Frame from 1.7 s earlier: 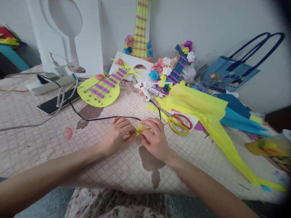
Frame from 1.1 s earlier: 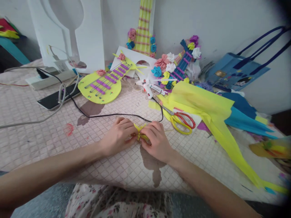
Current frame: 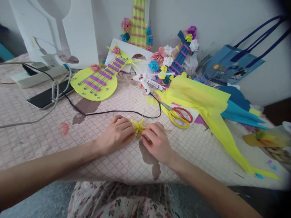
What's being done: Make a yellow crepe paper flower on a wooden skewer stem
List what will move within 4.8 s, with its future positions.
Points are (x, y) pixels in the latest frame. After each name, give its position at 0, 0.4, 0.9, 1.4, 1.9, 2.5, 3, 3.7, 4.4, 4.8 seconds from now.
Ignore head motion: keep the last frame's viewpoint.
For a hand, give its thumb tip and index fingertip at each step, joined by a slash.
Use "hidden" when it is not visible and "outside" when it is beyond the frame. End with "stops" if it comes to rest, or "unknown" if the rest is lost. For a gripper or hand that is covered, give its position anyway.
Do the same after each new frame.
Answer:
wooden skewer: (149, 130) (147, 130) (147, 127) (148, 131) (148, 133) (150, 137) (151, 137) stops
right hand: (144, 135)/(142, 137) (139, 136)/(138, 140) (138, 136)/(137, 139) (140, 137)/(139, 139) (137, 137)/(136, 138) (137, 138)/(138, 140) (138, 137)/(137, 139) (138, 137)/(137, 139) (138, 137)/(138, 140) (138, 139)/(139, 141)

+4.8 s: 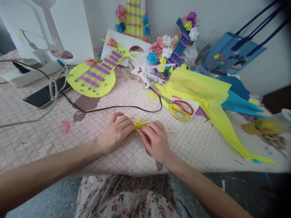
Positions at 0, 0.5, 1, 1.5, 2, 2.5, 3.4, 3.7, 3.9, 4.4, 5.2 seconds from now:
wooden skewer: (155, 131) (152, 128) (149, 127) (151, 129) (151, 131) (153, 131) (154, 133) (155, 134) (155, 134) (154, 133) (154, 131)

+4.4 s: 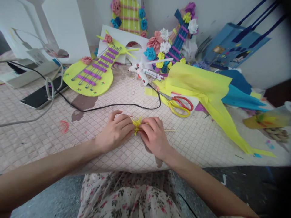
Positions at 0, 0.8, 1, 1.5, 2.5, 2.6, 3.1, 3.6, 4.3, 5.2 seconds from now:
yellow crepe paper flower: (137, 125) (138, 126) (138, 126) (139, 127) (138, 128) (138, 128) (138, 128) (139, 129) (139, 130) (125, 121)
wooden skewer: (153, 130) (152, 128) (152, 127) (154, 127) (154, 130) (154, 130) (155, 130) (156, 133) (178, 127) (179, 117)
left hand: (134, 130)/(135, 130) (133, 129)/(134, 130) (133, 129)/(134, 131) (134, 129)/(134, 131) (135, 131)/(136, 132) (135, 131)/(136, 132) (135, 131)/(135, 131) (135, 131)/(135, 131) (134, 130)/(136, 132) (121, 121)/(123, 123)
right hand: (141, 130)/(139, 130) (140, 132)/(140, 134) (138, 133)/(140, 137) (140, 137)/(140, 140) (142, 131)/(140, 132) (142, 131)/(140, 133) (141, 131)/(140, 134) (143, 133)/(141, 128) (180, 131)/(176, 126) (149, 86)/(151, 83)

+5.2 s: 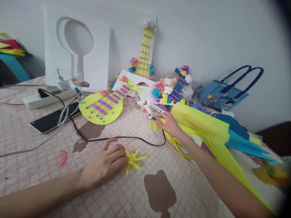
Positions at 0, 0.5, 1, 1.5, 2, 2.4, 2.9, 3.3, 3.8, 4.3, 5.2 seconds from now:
white hot glue gun: (147, 107) (149, 99) (157, 148) (154, 153) (152, 154) (152, 155) (154, 155) (159, 152) (153, 116) (147, 107) (147, 108)
right hand: (156, 122)/(157, 118) (144, 107)/(147, 112) (155, 157)/(162, 156) (153, 161)/(161, 159) (152, 162)/(159, 160) (152, 164)/(161, 161) (153, 164)/(162, 161) (157, 162)/(166, 160) (152, 123)/(154, 125) (146, 113)/(147, 110) (152, 119)/(152, 111)

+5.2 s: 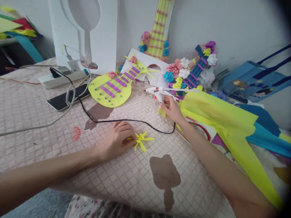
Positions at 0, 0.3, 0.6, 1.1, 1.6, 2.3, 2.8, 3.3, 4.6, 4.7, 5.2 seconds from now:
wooden skewer: (185, 139) (185, 139) (185, 139) (185, 139) (185, 139) (185, 139) (185, 139) (185, 139) (195, 147) (194, 147) (188, 147)
left hand: (136, 140)/(136, 142) (138, 140)/(137, 141) (137, 140)/(137, 142) (138, 140)/(137, 141) (139, 140)/(138, 142) (138, 140)/(138, 140) (136, 138)/(138, 138) (136, 136)/(137, 137) (140, 121)/(140, 122) (140, 123)/(139, 124) (138, 134)/(136, 133)
right hand: (161, 104)/(163, 96) (161, 102)/(160, 99) (157, 101)/(157, 98) (163, 98)/(163, 94) (147, 137)/(145, 125) (146, 138)/(143, 128) (145, 139)/(143, 128) (152, 133)/(149, 125) (188, 136)/(188, 138) (187, 137)/(186, 138) (182, 146)/(180, 148)

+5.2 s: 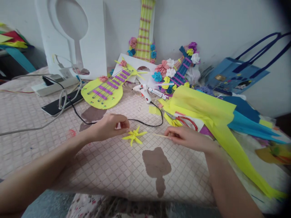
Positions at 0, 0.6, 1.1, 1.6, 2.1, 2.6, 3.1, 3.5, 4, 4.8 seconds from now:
yellow crepe paper flower: (134, 136) (134, 135) (134, 128) stops
wooden skewer: (174, 138) (154, 133) (154, 131) (150, 132) (149, 132) (152, 134) (152, 134) (152, 134) (152, 133) (153, 131)
left hand: (129, 130)/(127, 130) (128, 132)/(128, 134) (128, 130)/(128, 130) (128, 135)/(131, 131) (130, 138)/(132, 133) (132, 138)/(136, 134) (132, 136)/(134, 135) (132, 135)/(133, 135) (131, 132)/(131, 134) (126, 132)/(134, 131)
right hand: (170, 138)/(168, 140) (148, 135)/(147, 136) (148, 131)/(147, 132) (148, 133)/(145, 131) (144, 134)/(143, 134) (144, 135)/(142, 135) (144, 135)/(142, 135) (143, 136)/(141, 136) (145, 134)/(143, 134) (148, 133)/(147, 133)

